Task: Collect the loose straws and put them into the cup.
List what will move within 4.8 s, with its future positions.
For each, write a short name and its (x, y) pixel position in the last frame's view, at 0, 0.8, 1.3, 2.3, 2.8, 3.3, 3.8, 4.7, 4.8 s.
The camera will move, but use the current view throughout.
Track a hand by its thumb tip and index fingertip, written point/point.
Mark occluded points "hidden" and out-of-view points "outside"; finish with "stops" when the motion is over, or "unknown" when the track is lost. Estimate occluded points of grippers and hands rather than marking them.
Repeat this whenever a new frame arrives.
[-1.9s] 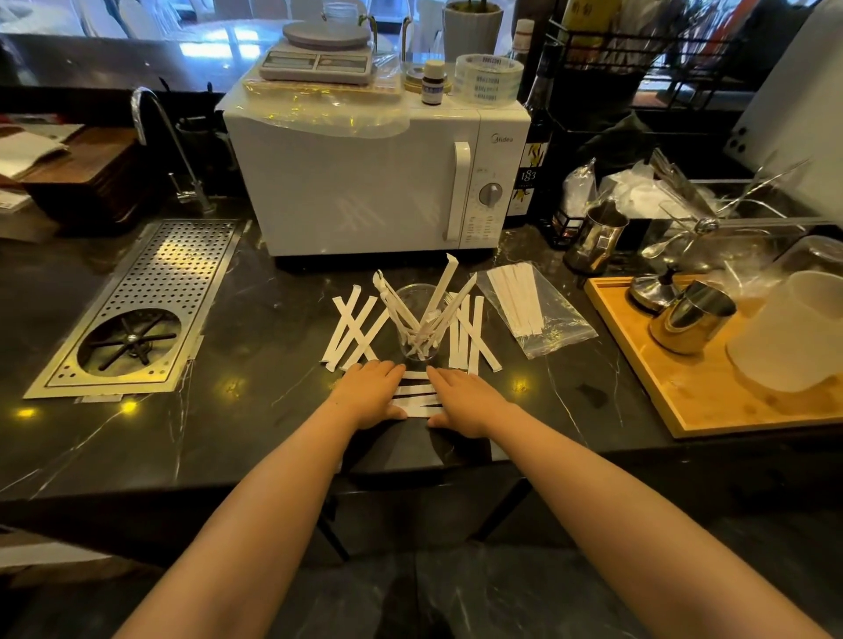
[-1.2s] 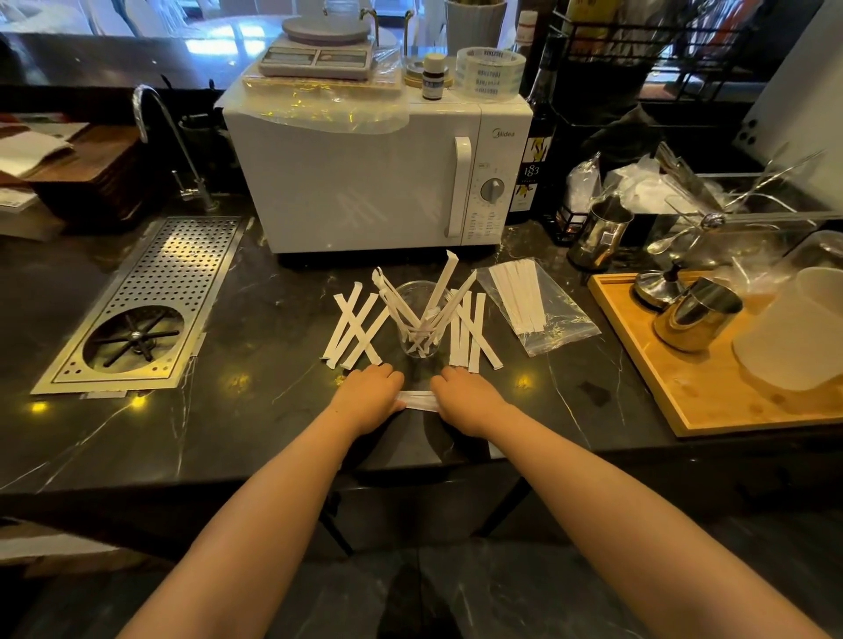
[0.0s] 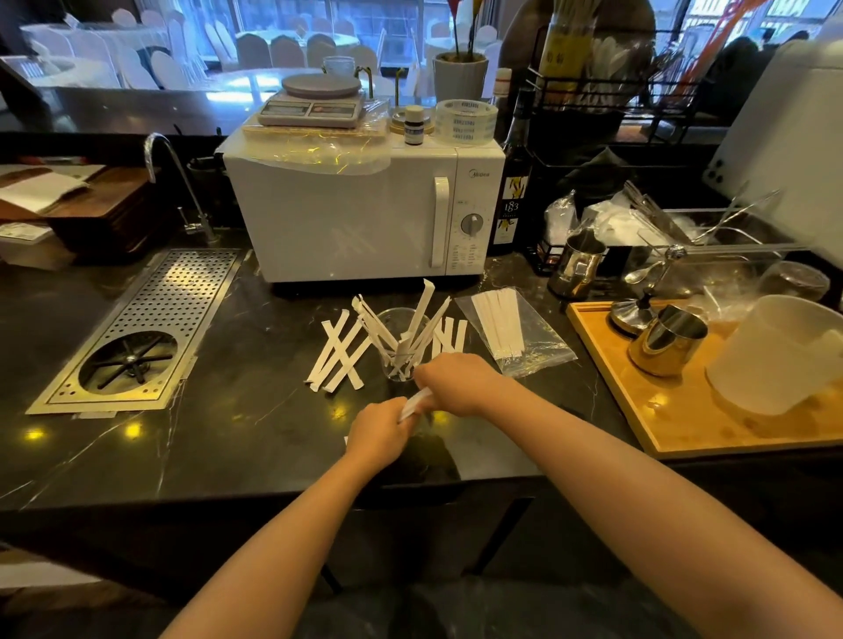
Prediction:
bunch of paper-wrapped straws: (411, 407) (405, 363) (349, 350) (348, 350) (375, 357) (367, 328) (312, 334) (231, 329) (228, 328)
bunch of paper-wrapped straws: (449, 337) (451, 354) (445, 352) (453, 349) (489, 313) (394, 319) hidden hidden hidden
bunch of paper-wrapped straws: (339, 353) (339, 353) (339, 353) (339, 353) (339, 353) (339, 353) (339, 353) (339, 353) (321, 342)
left hand: (420, 403)/(412, 422) (417, 372)/(421, 396) (368, 357)/(364, 386) (367, 361)/(365, 384) (399, 365)/(399, 385) (395, 320)/(407, 328) (338, 328)/(336, 325) (251, 326)/(259, 337) (248, 326)/(256, 337)
right hand: (418, 400)/(423, 380) (448, 347)/(460, 334) (425, 354)/(460, 347) (475, 364)/(475, 363) (487, 333)/(488, 333) (395, 339)/(387, 358) (315, 347)/(312, 337) (311, 353)/(362, 338) (309, 356)/(355, 335)

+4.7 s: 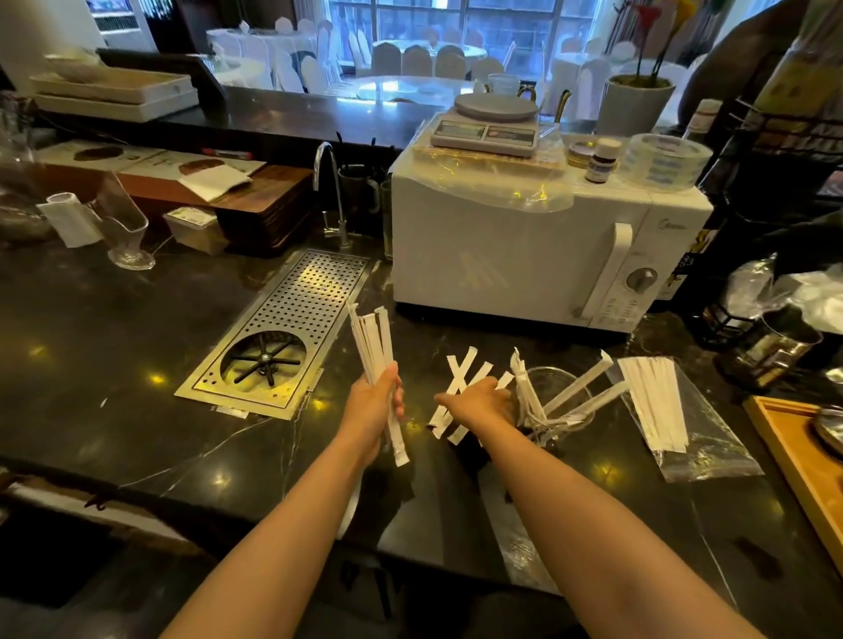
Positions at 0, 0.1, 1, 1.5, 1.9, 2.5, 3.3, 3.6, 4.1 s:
bunch of paper-wrapped straws: (379, 365) (376, 362) (387, 366) (398, 369) (438, 373) (475, 396) (491, 433) (490, 435) (509, 385)
bunch of paper-wrapped straws: (458, 389) (456, 389) (453, 382) (446, 371) (465, 387) hidden hidden hidden hidden
left hand: (395, 363)/(403, 378) (392, 361)/(399, 376) (404, 365)/(411, 380) (436, 363)/(432, 371) (475, 378)/(465, 371) (504, 403)/(513, 397) (501, 445)/(505, 434) (494, 450)/(496, 432) (522, 410)/(535, 383)
right hand: (438, 395)/(490, 386) (435, 396)/(483, 381) (472, 406)/(470, 399) (437, 385)/(428, 397) (456, 398)/(443, 405) (464, 417)/(478, 375) (463, 442)/(472, 422) (462, 444)/(462, 430) (500, 350)/(481, 347)

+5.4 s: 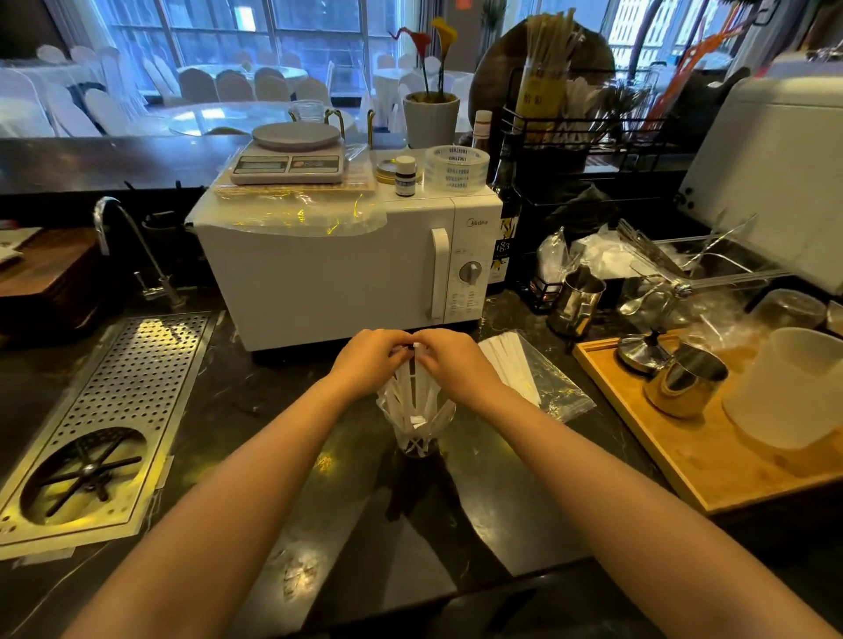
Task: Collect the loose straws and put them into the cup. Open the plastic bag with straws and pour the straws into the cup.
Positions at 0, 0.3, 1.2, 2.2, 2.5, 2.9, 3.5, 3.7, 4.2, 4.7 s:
clear plastic zip bag: (537, 379) (537, 379) (537, 379) (537, 379) (533, 381) (537, 385) (576, 376) (579, 391) (573, 451) (518, 472)
pack of white wrapped straws: (511, 366) (511, 366) (511, 366) (511, 366) (516, 372) (521, 375) (549, 394) (561, 403) (560, 466) (518, 468)
left hand: (412, 346)/(418, 336) (407, 350)/(409, 324) (441, 310)/(436, 274) (543, 414)/(513, 385) (546, 429)/(515, 402) (539, 431)/(513, 403) (548, 372)/(537, 368) (555, 362)/(541, 361) (563, 384)/(550, 392) (517, 447)/(498, 439)
right hand: (413, 346)/(405, 335) (414, 370)/(415, 336) (450, 324)/(468, 278) (564, 397)/(572, 365) (569, 409)/(570, 382) (569, 407)/(575, 398) (591, 355)/(600, 356) (595, 341)/(608, 343) (556, 360)/(572, 363) (521, 453)/(511, 407)

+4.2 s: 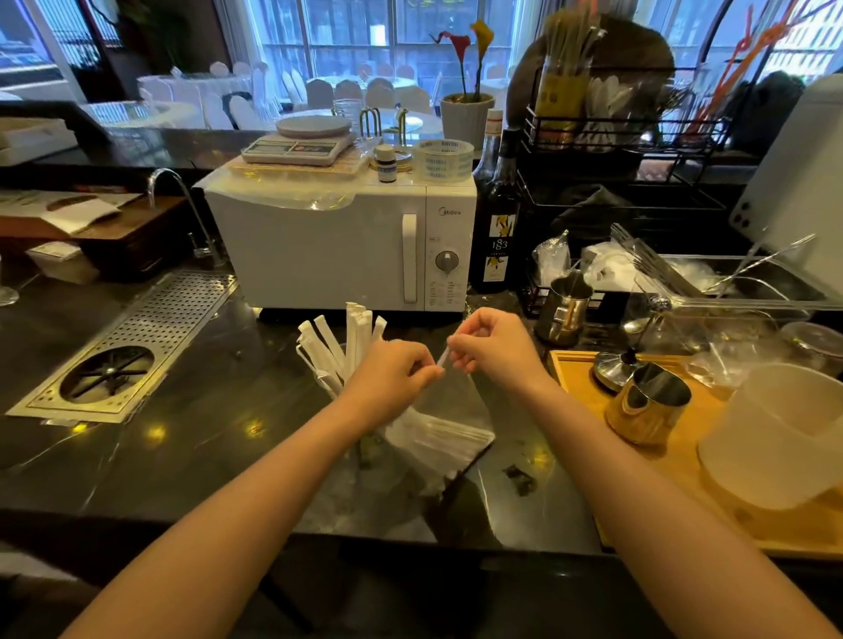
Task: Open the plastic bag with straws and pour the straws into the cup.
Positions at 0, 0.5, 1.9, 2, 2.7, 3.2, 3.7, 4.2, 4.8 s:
clear plastic zip bag: (437, 424) (417, 447) (403, 426) (387, 427) (406, 429) (412, 423) (408, 421) (407, 414) (401, 402)
pack of white wrapped straws: (437, 441) (428, 447) (405, 469) (376, 450) (403, 457) (407, 446) (403, 448) (405, 441) (399, 424)
left hand: (442, 359)/(437, 367) (415, 421)/(406, 412) (397, 377)/(408, 394) (406, 363)/(414, 377) (435, 357)/(427, 385) (432, 355)/(433, 383) (417, 352)/(425, 382) (411, 352)/(417, 382) (383, 366)/(373, 378)
right hand: (447, 338)/(453, 340) (426, 431)/(440, 390) (388, 366)/(398, 389) (389, 359)/(402, 378) (404, 390)/(401, 397) (425, 374)/(418, 389) (415, 367)/(412, 390) (410, 370)/(398, 388) (434, 369)/(436, 383)

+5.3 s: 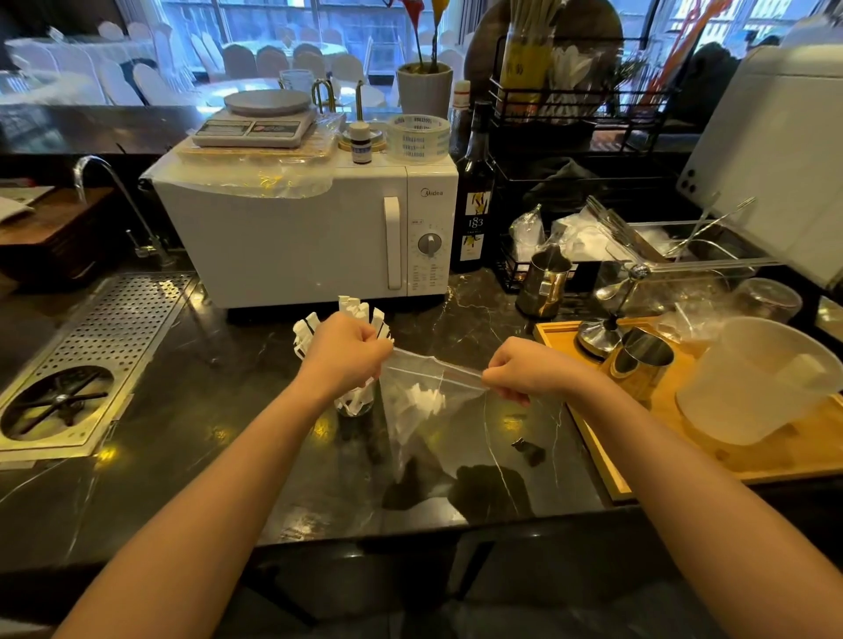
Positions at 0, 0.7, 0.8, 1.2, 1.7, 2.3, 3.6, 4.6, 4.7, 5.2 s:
clear plastic zip bag: (424, 399) (459, 399) (473, 395) (531, 313) (494, 288) (357, 219) (351, 253) (356, 259) (357, 260) (349, 199)
pack of white wrapped straws: (416, 411) (444, 413) (456, 410) (490, 328) (453, 277) (344, 211) (349, 327) (362, 342) stops
left hand: (379, 343)/(377, 369) (485, 330)/(471, 344) (505, 326)/(486, 347) (463, 344)/(492, 408) (473, 277)/(479, 271) (343, 239)/(343, 206) (353, 263)/(364, 258) (337, 300)/(343, 301) (343, 294)/(342, 296) (313, 205)/(316, 218)
right hand: (481, 376)/(497, 396) (491, 373)/(475, 326) (507, 361)/(487, 325) (577, 285)/(560, 251) (599, 302)/(539, 245) (365, 247)/(367, 226) (347, 266)/(347, 252) (357, 262)/(358, 260) (352, 262)/(353, 260) (364, 193)/(363, 198)

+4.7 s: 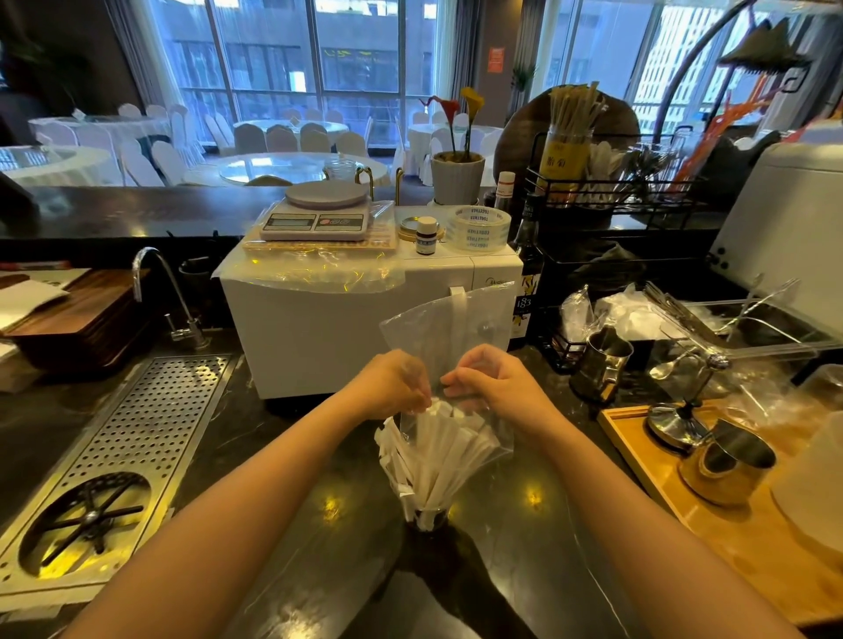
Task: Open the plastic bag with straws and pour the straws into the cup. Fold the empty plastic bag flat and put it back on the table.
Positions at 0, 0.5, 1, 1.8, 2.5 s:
clear plastic zip bag: (450, 365) (453, 307) (506, 270) (569, 423) (531, 442)
left hand: (430, 399)/(431, 402) (411, 311)/(418, 326) (454, 251)/(474, 276) (535, 432)/(531, 432) (529, 460)/(509, 429)
right hand: (449, 369)/(455, 369) (470, 301)/(473, 308) (564, 254)/(552, 273) (598, 416)/(598, 418) (563, 449)/(549, 425)

